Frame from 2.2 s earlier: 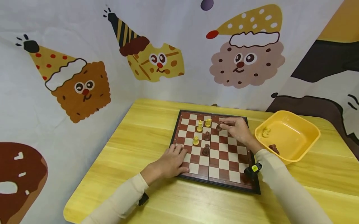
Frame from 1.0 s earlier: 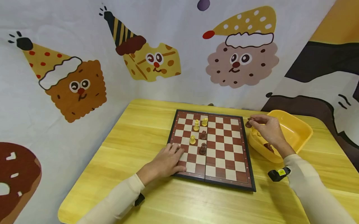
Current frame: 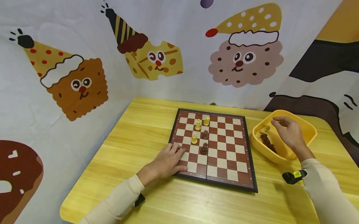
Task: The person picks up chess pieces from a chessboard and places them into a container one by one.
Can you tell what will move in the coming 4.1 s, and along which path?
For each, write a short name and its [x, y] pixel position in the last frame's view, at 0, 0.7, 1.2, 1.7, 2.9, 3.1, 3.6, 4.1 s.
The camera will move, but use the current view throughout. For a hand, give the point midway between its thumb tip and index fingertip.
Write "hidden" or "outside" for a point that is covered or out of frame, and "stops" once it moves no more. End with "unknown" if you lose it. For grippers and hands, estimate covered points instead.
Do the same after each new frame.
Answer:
tall dark brown chess piece: [204, 149] [204, 149] [204, 149] [204, 149] [204, 149] [206, 149] [213, 142] [221, 144]
right hand: [275, 120] [273, 123] [264, 115] [227, 132] [206, 147] [208, 145] [215, 139] [222, 141]

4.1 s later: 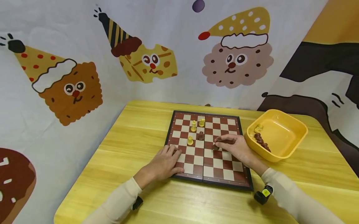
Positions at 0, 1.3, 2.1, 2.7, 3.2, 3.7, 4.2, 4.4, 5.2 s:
tall dark brown chess piece: [217, 144] [232, 139] [257, 125] [255, 133] stops
right hand: [217, 141] [234, 136] [261, 122] [263, 122] [269, 118] [251, 118] [230, 118] [219, 118] [201, 132]

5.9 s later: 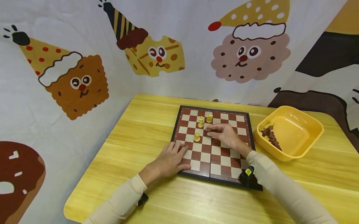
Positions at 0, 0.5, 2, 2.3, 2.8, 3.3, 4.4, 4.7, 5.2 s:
dark brown chess piece: [208, 132] [209, 130] [239, 127] [252, 123] [268, 126] [272, 132] hidden hidden hidden
right hand: [208, 132] [209, 128] [241, 123] [255, 120] [273, 122] [282, 120] [247, 119] [229, 120] [207, 130]

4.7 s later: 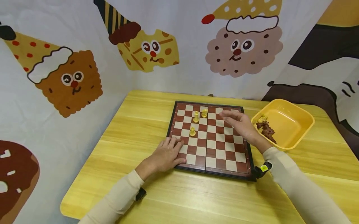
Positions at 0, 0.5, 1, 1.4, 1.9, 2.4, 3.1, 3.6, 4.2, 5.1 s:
cream chess pawn: [192, 132] [192, 132] [192, 132] [193, 132] [192, 131] [194, 124] [214, 121] [236, 114] [257, 116] [263, 130]
right hand: [224, 114] [202, 125] [193, 128] [192, 129] [193, 128] [195, 122] [216, 117] [239, 111] [262, 113] [269, 115]

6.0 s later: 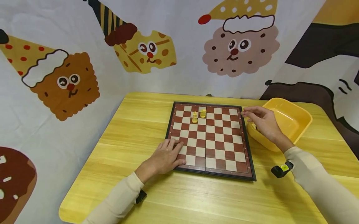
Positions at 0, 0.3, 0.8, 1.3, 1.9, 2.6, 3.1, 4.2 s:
cream chess knight: [203, 113] [203, 113] [203, 113] [203, 113] [202, 114] [205, 110] [211, 112] [238, 112]
right hand: [247, 111] [233, 110] [214, 109] [207, 109] [203, 111] [206, 107] [212, 109] [241, 107]

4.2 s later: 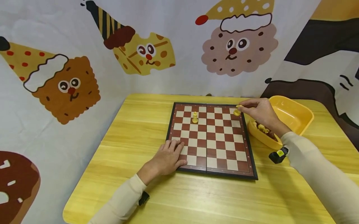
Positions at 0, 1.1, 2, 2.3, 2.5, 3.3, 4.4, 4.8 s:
cream chess knight: [237, 111] [261, 119] hidden hidden hidden hidden hidden hidden
right hand: [240, 106] [270, 105] [250, 102] [243, 103] [234, 104] [206, 109] [195, 115] [196, 112]

